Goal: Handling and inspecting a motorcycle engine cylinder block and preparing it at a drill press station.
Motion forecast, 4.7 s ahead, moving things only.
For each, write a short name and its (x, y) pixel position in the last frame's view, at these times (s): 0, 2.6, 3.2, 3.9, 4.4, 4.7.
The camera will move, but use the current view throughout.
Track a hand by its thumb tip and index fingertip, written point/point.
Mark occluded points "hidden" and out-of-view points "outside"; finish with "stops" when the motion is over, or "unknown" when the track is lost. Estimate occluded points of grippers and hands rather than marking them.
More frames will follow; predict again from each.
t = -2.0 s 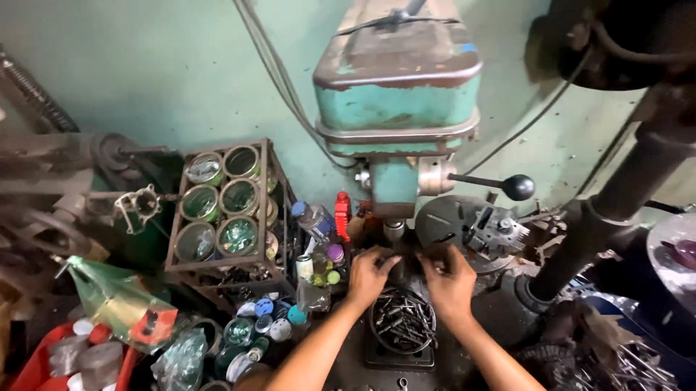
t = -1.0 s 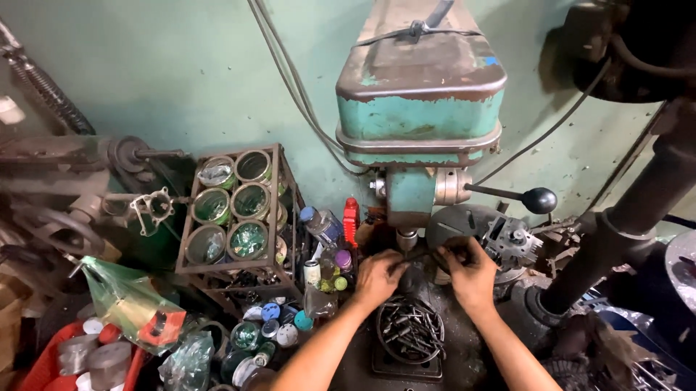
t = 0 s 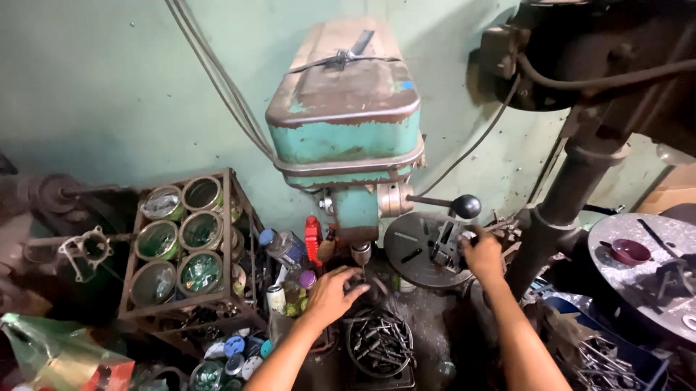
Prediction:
grey metal engine cylinder head: (452, 244) outside outside (405, 380) (377, 354) (374, 371)
left hand: (367, 287)/(359, 272) outside/(459, 378) (410, 390)/(437, 358) (381, 330)/(392, 353) (361, 310)/(362, 313) (370, 286)/(362, 271)
right hand: (459, 237)/(471, 227) outside unknown

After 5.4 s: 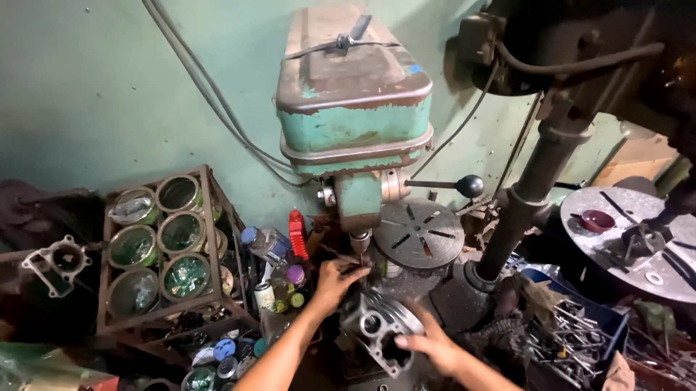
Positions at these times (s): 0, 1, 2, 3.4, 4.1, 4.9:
grey metal engine cylinder head: (383, 329) (410, 292) (412, 277) (375, 304) (371, 284) (368, 286)
left hand: (365, 270)/(365, 265) (368, 291)/(374, 272) (316, 185)/(312, 178) (355, 276)/(359, 260) (344, 271)/(344, 246) (344, 265)/(353, 274)
right hand: (405, 339)/(399, 300) (443, 292)/(411, 278) (439, 282)/(414, 268) (382, 305)/(384, 297) (381, 289)/(384, 289) (378, 289)/(377, 285)

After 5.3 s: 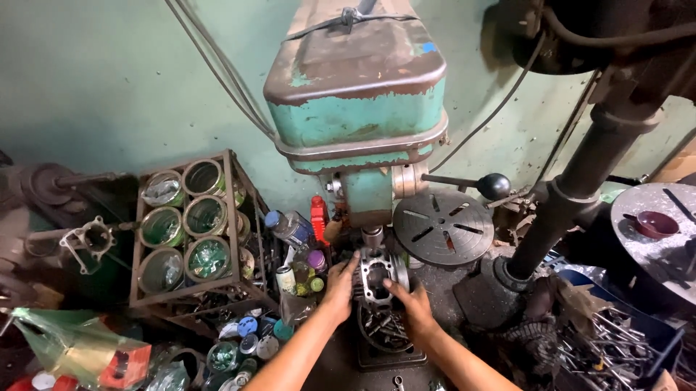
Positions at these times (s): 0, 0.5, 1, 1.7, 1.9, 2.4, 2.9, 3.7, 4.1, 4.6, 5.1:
grey metal engine cylinder head: (381, 278) (381, 278) (381, 274) (380, 273) (380, 272) (380, 273) (383, 273) (390, 334) (403, 329) (421, 343) (425, 351)
left hand: (356, 254)/(365, 263) (356, 254)/(367, 260) (356, 251)/(367, 256) (356, 250)/(366, 253) (357, 248)/(367, 252) (356, 248)/(366, 250) (359, 251)/(367, 257) (366, 315)/(388, 318) (372, 313)/(400, 320) (382, 318)/(410, 321) (391, 319)/(418, 308)
right hand: (389, 281)/(397, 276) (390, 282)/(393, 271) (389, 280)/(396, 269) (389, 281)/(396, 267) (388, 280)/(397, 267) (389, 282)/(397, 266) (388, 286)/(401, 272) (436, 335)/(444, 309) (470, 349)/(459, 335) (452, 370)/(444, 369) (458, 388)/(441, 373)

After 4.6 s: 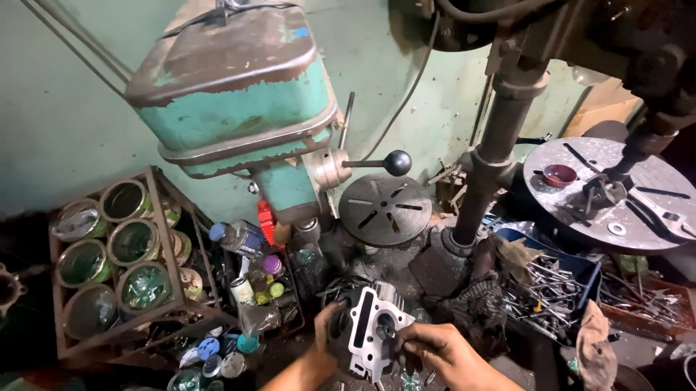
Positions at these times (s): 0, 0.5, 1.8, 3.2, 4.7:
grey metal engine cylinder head: (370, 329) (369, 337) (425, 327) (399, 370) (399, 370)
left hand: (342, 311)/(370, 309) (348, 311)/(374, 295) (260, 218)/(249, 214) (340, 221)/(333, 216) (327, 297)/(337, 283)
right hand: (407, 347)/(400, 349) (416, 364)/(399, 353) (428, 320)/(425, 314) (470, 288)/(477, 282) (533, 268)/(535, 262)

